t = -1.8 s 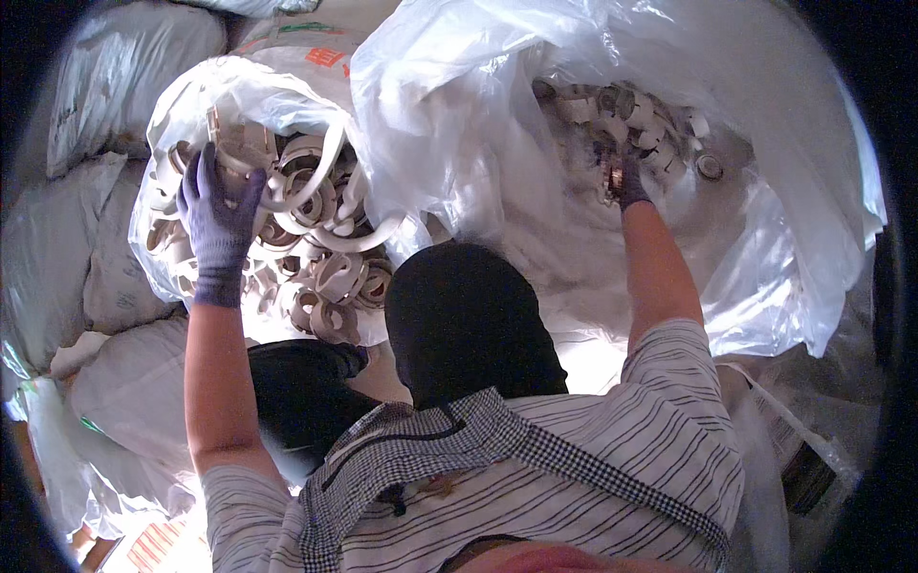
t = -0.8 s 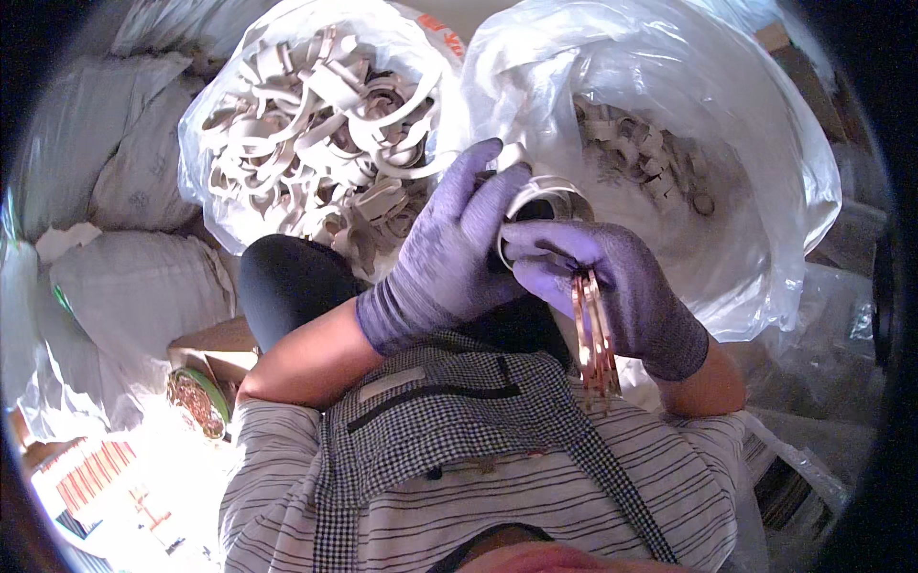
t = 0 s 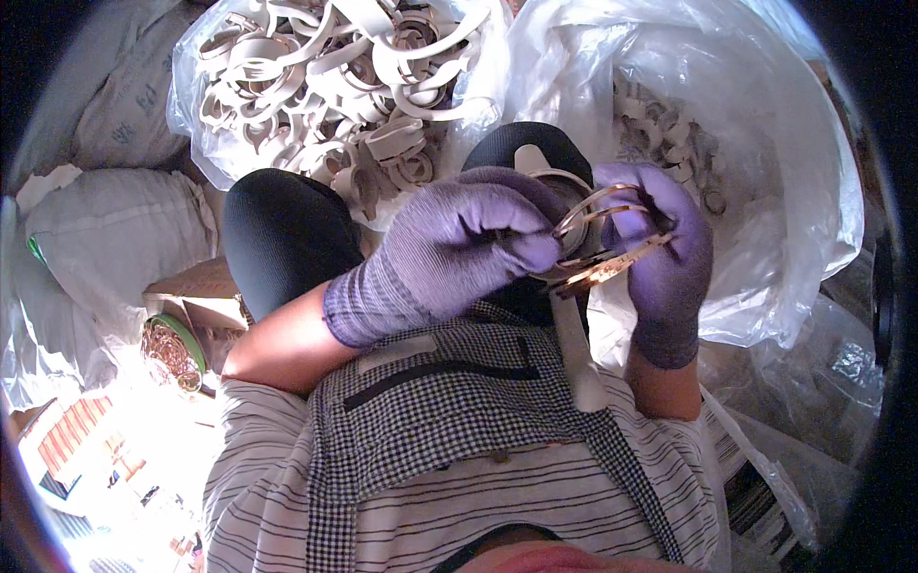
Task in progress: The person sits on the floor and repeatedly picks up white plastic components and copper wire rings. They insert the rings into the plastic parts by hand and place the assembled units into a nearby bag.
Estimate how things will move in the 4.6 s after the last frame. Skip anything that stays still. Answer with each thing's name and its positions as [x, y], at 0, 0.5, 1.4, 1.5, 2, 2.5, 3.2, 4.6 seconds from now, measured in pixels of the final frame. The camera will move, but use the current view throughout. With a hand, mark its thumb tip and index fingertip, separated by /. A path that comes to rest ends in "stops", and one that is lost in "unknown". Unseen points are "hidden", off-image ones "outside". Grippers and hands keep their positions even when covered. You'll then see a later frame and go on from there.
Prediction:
bunch of copper rings: [610, 258] [736, 343] [669, 339] [667, 338] [668, 323] [667, 332] [665, 346] [643, 252]
copper ring: [600, 212] [578, 243] [583, 234] [582, 233] [587, 242] [606, 237] [597, 249] [548, 217]
left hand: [548, 269]/[545, 243] [528, 220]/[537, 218] [519, 209]/[537, 211] [520, 206]/[538, 205] [529, 207]/[550, 225] [501, 206]/[537, 230] [535, 227]/[548, 215] [503, 204]/[517, 171]
right hand: [613, 199]/[606, 173] [800, 297]/[780, 283] [693, 258]/[646, 241] [692, 251]/[642, 233] [646, 232]/[656, 202] [663, 238]/[665, 226] [665, 257]/[658, 262] [583, 198]/[579, 168]

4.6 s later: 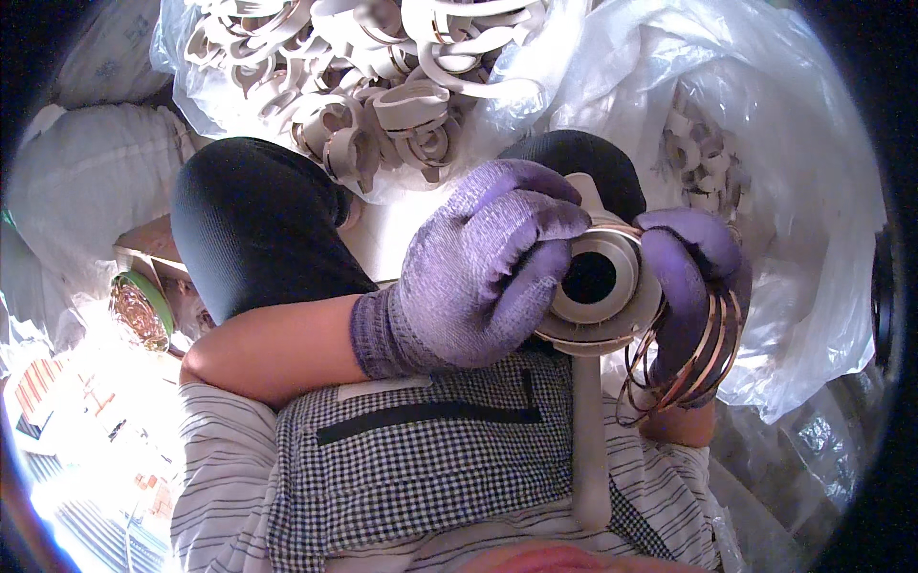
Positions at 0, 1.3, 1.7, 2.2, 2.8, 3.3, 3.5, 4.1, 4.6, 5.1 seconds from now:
white plastic collar with handle: [591, 282] [595, 251] [591, 273] [593, 266] [591, 268] [589, 266] [590, 267] [589, 278] stops
bunch of copper rings: [686, 355] [627, 359] [635, 369] [651, 366] [650, 369] [649, 367] [646, 374] [635, 398] [665, 421] [653, 372]
copper ring: [597, 284] [601, 252] [593, 278] [600, 275] [600, 276] [593, 275] [595, 276] [588, 279] [592, 282] [600, 283]
left hand: [549, 255]/[579, 220] [577, 187]/[582, 188] [566, 221]/[579, 215] [568, 219]/[590, 207] [556, 219]/[594, 208] [542, 218]/[581, 210] [540, 218]/[581, 208] [541, 345]/[594, 211] [551, 291]/[574, 208] [569, 299]/[586, 209]
right hand: [639, 263]/[648, 227] [626, 247]/[659, 223] [650, 261]/[657, 243] [643, 258]/[650, 237] [662, 262]/[656, 232] [670, 267]/[652, 239] [629, 289]/[650, 243] [601, 368]/[622, 336] [645, 333]/[654, 329] [640, 342]/[640, 310]

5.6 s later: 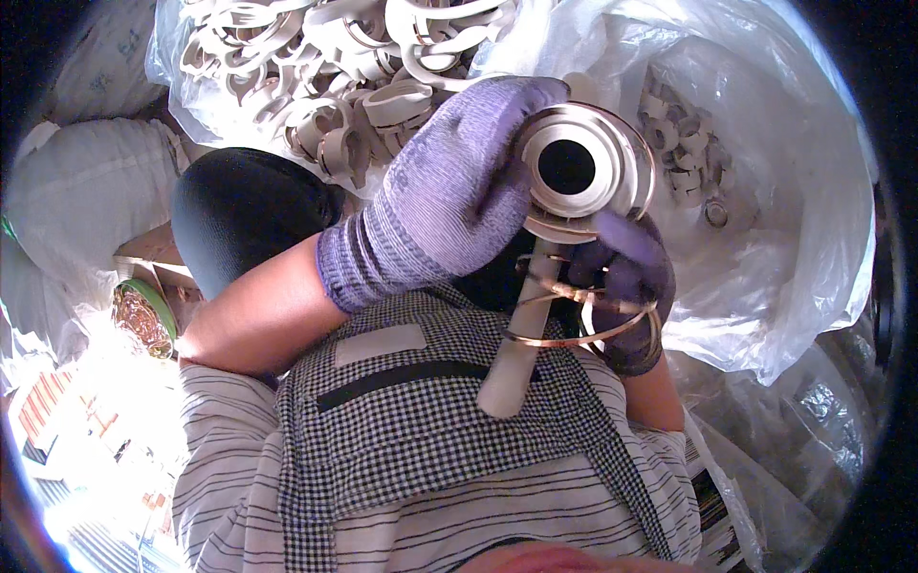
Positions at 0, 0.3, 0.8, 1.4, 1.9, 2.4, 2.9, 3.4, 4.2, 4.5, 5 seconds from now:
white plastic collar with handle: [571, 169] [562, 185] [567, 198] [567, 226] [592, 232] [595, 218] [597, 199] [609, 189] [603, 207] [607, 216] [564, 118]
bunch of copper rings: [588, 308] [597, 321] [631, 338] [600, 363] [694, 319] [650, 341] [648, 321] [651, 301] [623, 298] [616, 304] [630, 248]
copper ring: [581, 169] [565, 188] [576, 202] [568, 231] [594, 236] [596, 223] [599, 204] [610, 191] [604, 208] [607, 217] [565, 118]
left hand: [518, 172]/[558, 91] [531, 203]/[571, 111] [563, 278]/[573, 127] [530, 262]/[571, 159] [542, 273]/[591, 164] [535, 296]/[587, 174] [547, 294]/[594, 168] [555, 283]/[595, 154] [542, 273]/[600, 161] [561, 285]/[623, 175] [513, 196]/[532, 59]
right hand: [601, 261]/[587, 219] [574, 275]/[554, 236] [589, 278]/[577, 248] [572, 312]/[548, 290] [731, 287]/[686, 290] [655, 248]/[637, 219] [626, 226]/[613, 209] [617, 226]/[622, 188] [559, 277]/[611, 171] [564, 273]/[602, 170] [621, 184]/[615, 143]

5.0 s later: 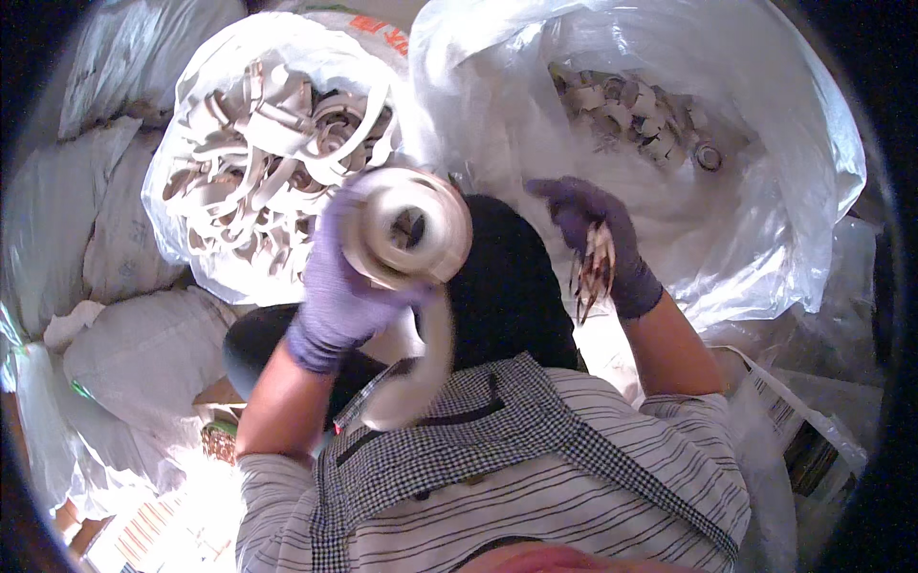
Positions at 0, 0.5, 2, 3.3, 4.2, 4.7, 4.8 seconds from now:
white plastic collar with handle: [407, 229] [291, 79] [192, 146] hidden hidden hidden hidden
bunch of copper rings: [592, 268] [586, 131] [558, 240] [634, 350] [628, 367] stops
copper ring: [407, 229] [291, 79] [194, 144] hidden hidden hidden hidden
left hand: [439, 288]/[390, 178] [317, 97]/[275, 49] [495, 328]/[434, 248] [436, 308]/[447, 303] [436, 315]/[444, 302] [445, 322]/[449, 304] [441, 327]/[444, 307]
right hand: [550, 216]/[537, 176] [589, 109]/[593, 90] [504, 169]/[489, 138] [619, 260]/[585, 280] [598, 288]/[590, 277] [606, 283]/[596, 277] [606, 288]/[594, 279]

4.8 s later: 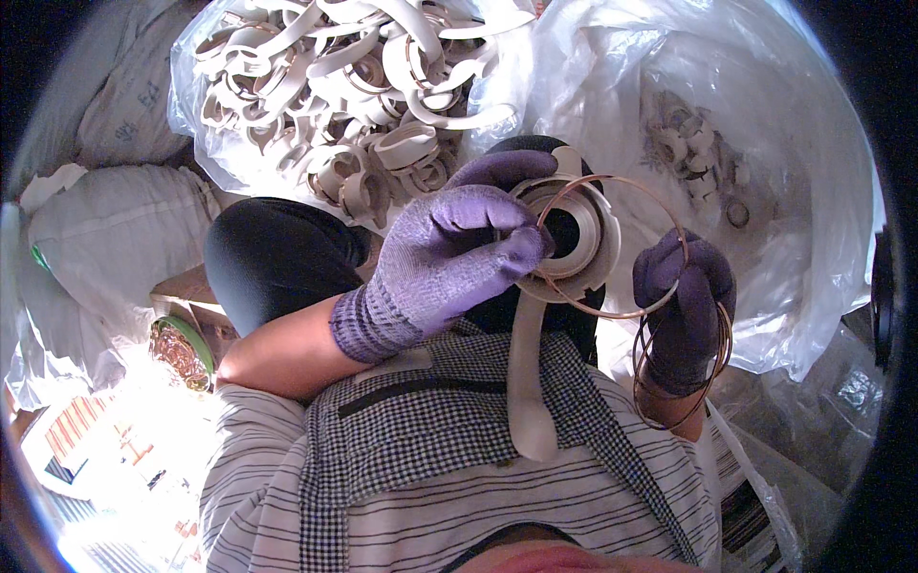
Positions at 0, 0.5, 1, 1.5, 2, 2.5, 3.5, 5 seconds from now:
bunch of copper rings: [683, 355] [695, 344] [694, 336] [661, 366] [616, 329] [600, 316] [605, 325] [606, 297]
copper ring: [611, 246] [604, 255] [602, 253] [557, 247] [570, 247] [565, 241] [560, 242] [552, 237]
left hand: [530, 259]/[536, 239] [473, 220]/[525, 161] [467, 195]/[528, 158] [523, 236]/[531, 224] [556, 223]/[559, 182] [547, 208]/[554, 182] [530, 217]/[556, 184] [524, 305]/[571, 173]
right hand: [680, 276]/[666, 265] [690, 254]/[670, 275] [691, 247]/[670, 267] [632, 293]/[633, 270] [605, 223]/[613, 183] [587, 247]/[611, 177] [573, 273]/[607, 188] [546, 309]/[584, 193]

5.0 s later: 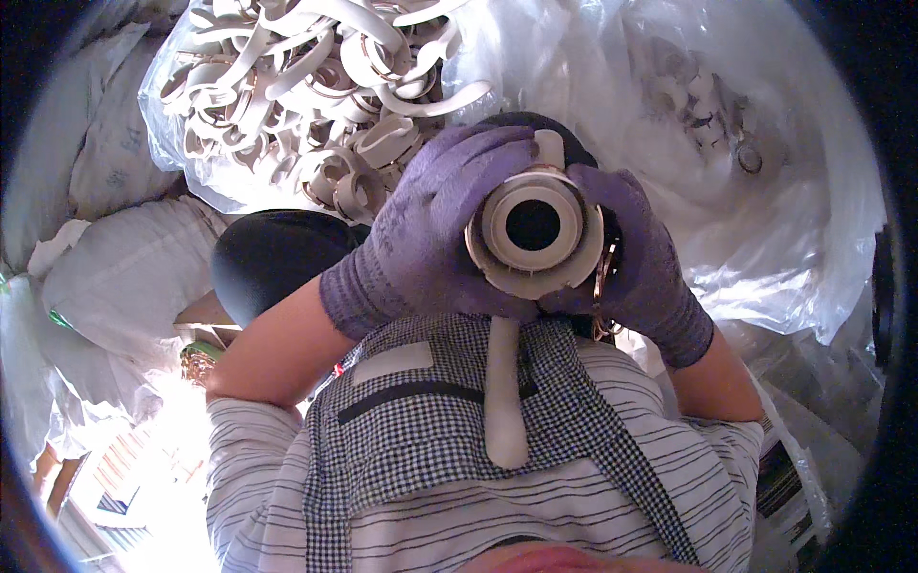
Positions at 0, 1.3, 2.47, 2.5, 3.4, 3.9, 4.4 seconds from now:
white plastic collar with handle: [534, 229] [228, 7] [202, 21] [202, 21] [202, 21] [202, 21] hidden
white plastic collar with handle: hidden [616, 60] [541, 215] [544, 227] [551, 237] [557, 240] [548, 240]
bunch of copper rings: [607, 284] hidden [703, 307] [696, 288] [706, 304] [677, 340] [618, 334]
copper ring: [534, 232] [229, 5] [199, 24] [199, 24] [199, 24] [199, 24] hidden
copper ring: hidden hidden hidden hidden [602, 251] [605, 231] [563, 256]
left hand: [521, 299]/[547, 156] [237, 20]/[208, 7] [516, 273]/[532, 137] [511, 282]/[543, 157] [537, 248]/[547, 232] [529, 244]/[544, 238] [549, 272]/[541, 174]
right hand: [546, 299]/[570, 173] [608, 79]/[619, 75] [712, 253]/[689, 210] [709, 239]/[692, 197] [755, 206]/[742, 203] [678, 255]/[662, 213] [610, 235]/[618, 186]

